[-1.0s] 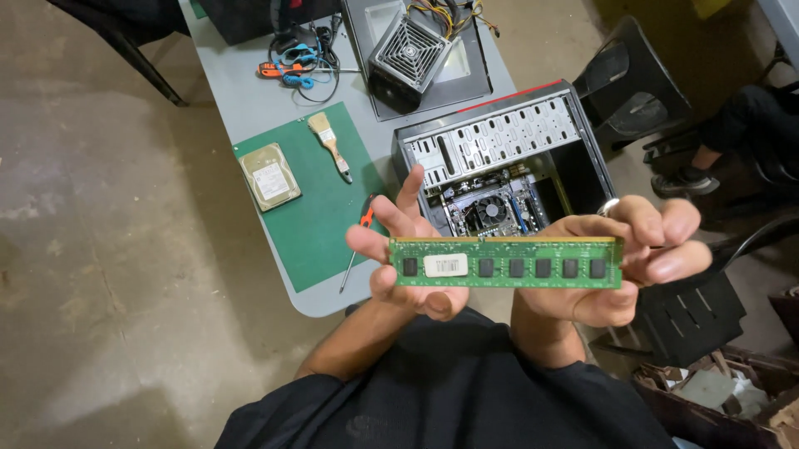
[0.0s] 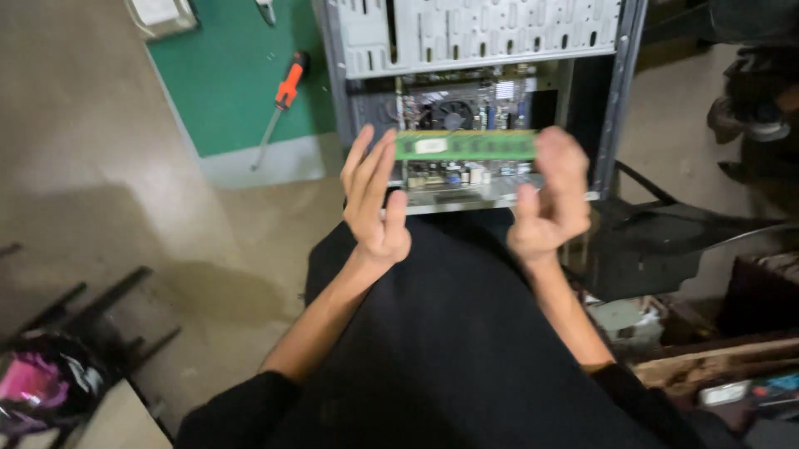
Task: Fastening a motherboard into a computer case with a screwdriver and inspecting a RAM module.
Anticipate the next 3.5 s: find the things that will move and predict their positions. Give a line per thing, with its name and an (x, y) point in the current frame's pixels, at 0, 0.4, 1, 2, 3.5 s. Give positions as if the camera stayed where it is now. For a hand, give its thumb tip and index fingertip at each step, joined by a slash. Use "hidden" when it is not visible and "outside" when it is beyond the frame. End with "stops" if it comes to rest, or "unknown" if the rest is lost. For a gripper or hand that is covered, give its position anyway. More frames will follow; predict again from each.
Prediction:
green RAM module: (466, 145) (487, 189) (471, 122) (448, 90) hidden
left hand: (402, 197)/(392, 150) (445, 228)/(433, 192) (427, 148)/(419, 121) (423, 115)/(411, 97) (424, 121)/(412, 104)
right hand: (519, 192)/(539, 155) (537, 211)/(545, 191) (518, 152)/(522, 121) (498, 114)/(490, 89) (496, 123)/(492, 93)

